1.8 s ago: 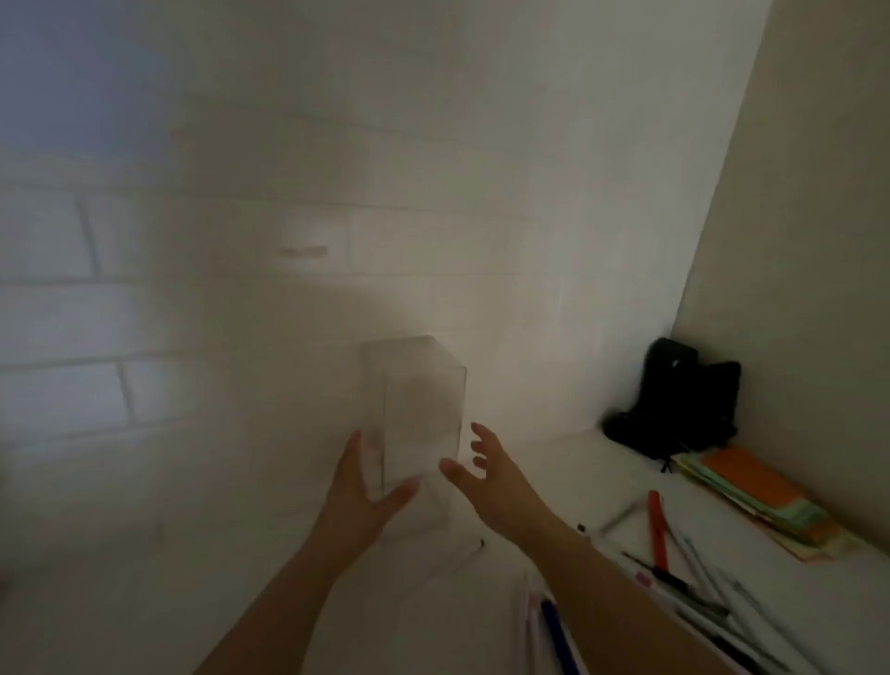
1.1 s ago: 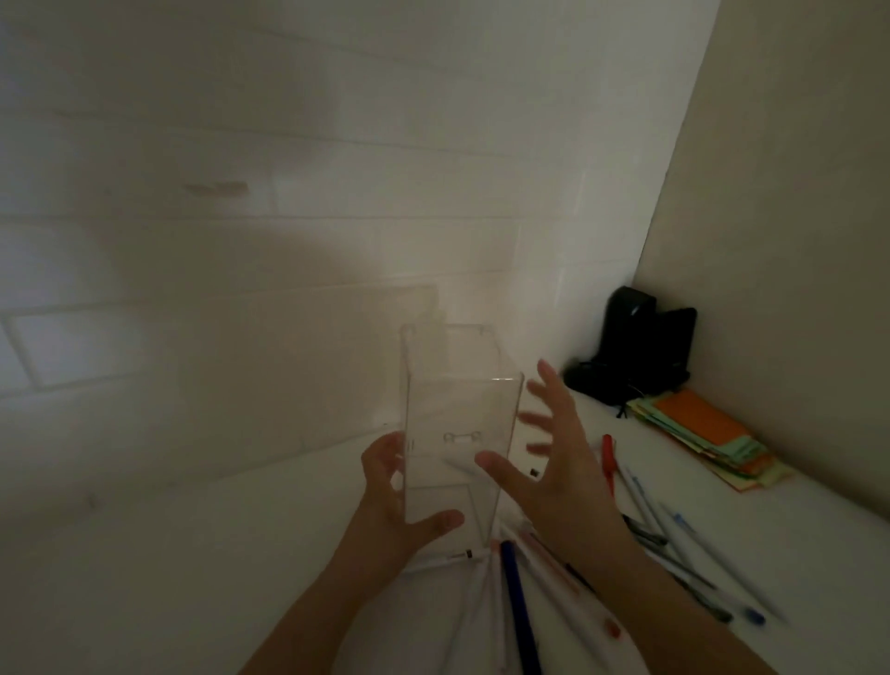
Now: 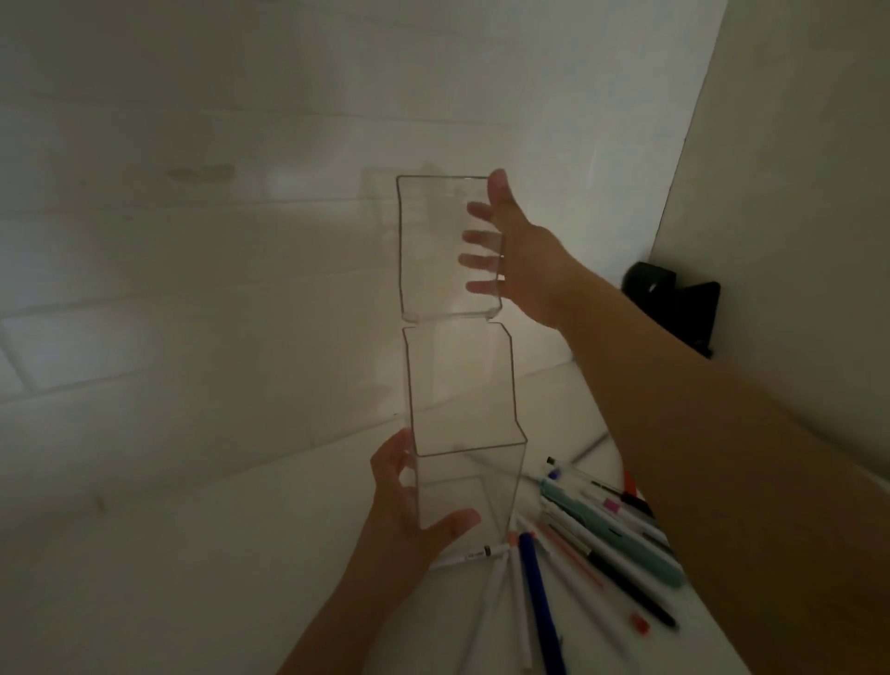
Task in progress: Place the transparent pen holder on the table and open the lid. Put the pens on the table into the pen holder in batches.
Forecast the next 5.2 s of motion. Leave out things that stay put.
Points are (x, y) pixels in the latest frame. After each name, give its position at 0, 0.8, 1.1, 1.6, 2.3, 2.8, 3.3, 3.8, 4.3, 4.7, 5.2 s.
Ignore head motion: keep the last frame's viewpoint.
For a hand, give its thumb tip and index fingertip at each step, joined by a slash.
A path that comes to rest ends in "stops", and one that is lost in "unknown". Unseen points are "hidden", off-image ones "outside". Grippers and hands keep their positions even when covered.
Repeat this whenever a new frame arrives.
transparent pen holder with hinged lid: (466, 438) (490, 457) stops
bunch of white pens with blue and pink accents: (501, 601) (519, 611) (547, 575) (565, 592) (482, 366) (512, 512) (512, 512) (512, 512) hidden hidden hidden
bunch of white pens with orange accents: (577, 592) (565, 576) (602, 540) (608, 543) (555, 382) (521, 506) (521, 506) (521, 506) hidden hidden hidden
thick blue pen and clear red-tipped pen bunch: (541, 605) (541, 605) (541, 605) (541, 605) (541, 605) (541, 605) (553, 580) (555, 528) (521, 447) (446, 373) (500, 501)
teal pen and gray-black pen bunch: (609, 533) (609, 533) (609, 533) (609, 533) (609, 533) (609, 533) (593, 518) (586, 523) (667, 424) (538, 346) (489, 476)
pink-labeled white pen and black pen bunch: (629, 516) (629, 516) (629, 516) (629, 516) (629, 516) (629, 516) (629, 516) (629, 516) (629, 516) (635, 522) (643, 530)
left hand: (474, 516)/(420, 436) (468, 610)/(466, 583) (531, 579)/(515, 567) (538, 603)/(532, 610) (495, 393)/(513, 381) (498, 397)/(521, 370) (599, 637)/(560, 542) (566, 540)/(549, 526) (579, 447)/(602, 450) (487, 351)/(502, 361) (483, 394)/(488, 362)
right hand: (485, 182)/(462, 212) (582, 611)/(564, 574) (642, 564)/(628, 534) (594, 546)/(609, 562) (495, 377)/(499, 403) (599, 417)/(586, 395) (599, 557)/(582, 530) (602, 530)/(598, 514) (641, 398)/(657, 443) (511, 344)/(498, 342) (533, 392)/(510, 368)

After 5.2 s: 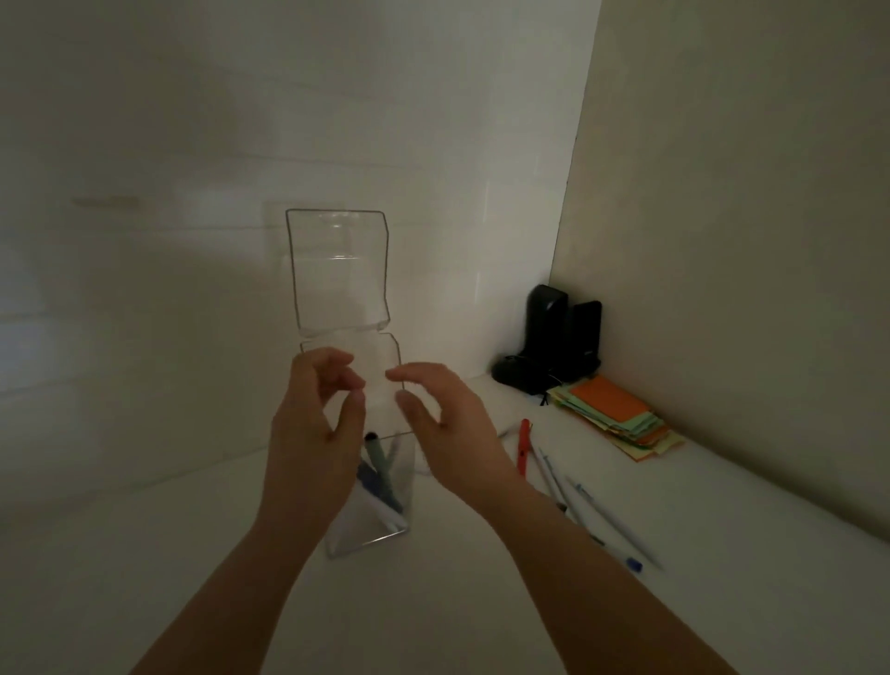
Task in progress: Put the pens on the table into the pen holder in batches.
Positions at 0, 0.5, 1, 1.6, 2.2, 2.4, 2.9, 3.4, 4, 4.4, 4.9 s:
bunch of white pens with orange label: (428, 471) (428, 471) (476, 470) (488, 488) (402, 356) (331, 361) (350, 498) stops
pink-labeled white pen and black pen bunch: (536, 518) (535, 518) (599, 494) (553, 528) (498, 411) (428, 355) (380, 441) stops
black-capped pen and clear pen bunch: (529, 492) (529, 492) (529, 492) (529, 492) hidden hidden hidden hidden (513, 504) (481, 433) (469, 460)
thick red pen: (523, 448) (523, 448) (523, 448) (523, 448) (523, 448) (523, 448) (523, 448) (523, 448) (523, 448) (523, 448) (514, 411)
left hand: (356, 389)/(354, 359) (510, 521)/(486, 518) (489, 495)/(470, 479) (480, 507)/(481, 488) (410, 340)/(431, 342) (352, 339)/(369, 338) (348, 375)/(357, 362) (369, 413)/(375, 429) (490, 533)/(504, 520) (480, 445)/(468, 442) (468, 474)/(464, 479)
right hand: (403, 387)/(386, 368) (554, 527)/(554, 520) (607, 501)/(601, 498) (568, 561)/(575, 543) (477, 411)/(469, 434) (396, 359)/(390, 378) (375, 373)/(369, 355) (502, 460)/(491, 448) (586, 516)/(581, 520) (543, 449)/(537, 443) (499, 439)/(510, 415)

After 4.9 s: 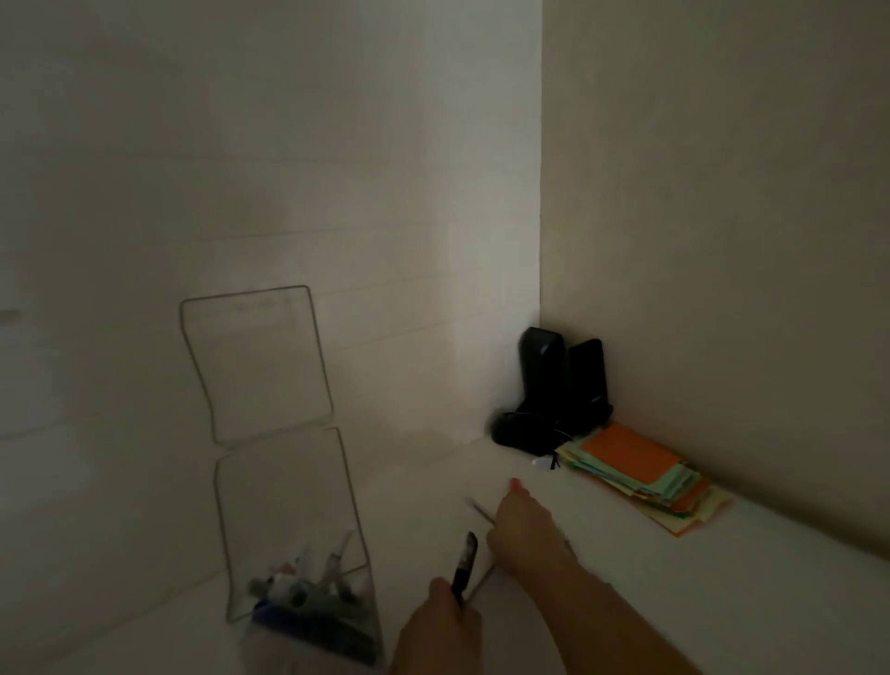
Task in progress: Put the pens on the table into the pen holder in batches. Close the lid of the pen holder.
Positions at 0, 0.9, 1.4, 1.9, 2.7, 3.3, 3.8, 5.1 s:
transparent pen holder with hinged lid: (296, 571) (296, 571) (296, 571) (296, 571) (296, 571) (323, 628) (312, 650) (292, 666)
black-capped pen and clear pen bunch: (464, 568) (205, 496) (237, 541) (236, 584) outside stops
thick red pen: (516, 490) (250, 506) (228, 603) outside stops
bunch of slim white and light blue pens: (604, 619) (604, 619) (604, 619) (604, 619) (581, 587) (544, 601) (191, 521) (299, 660)
left hand: (464, 588)/(456, 601) (263, 483)/(278, 469) (297, 486)/(298, 486) (291, 474)/(330, 454) (290, 577)/(212, 499) outside/(257, 556) outside/(257, 558) outside/(253, 541)
right hand: (503, 525)/(515, 489) (288, 475)/(276, 462) (313, 508)/(301, 504) (442, 533)/(422, 525) (567, 591)/(635, 564) (522, 577)/(524, 589) (238, 462)/(219, 484) (290, 546)/(276, 506)

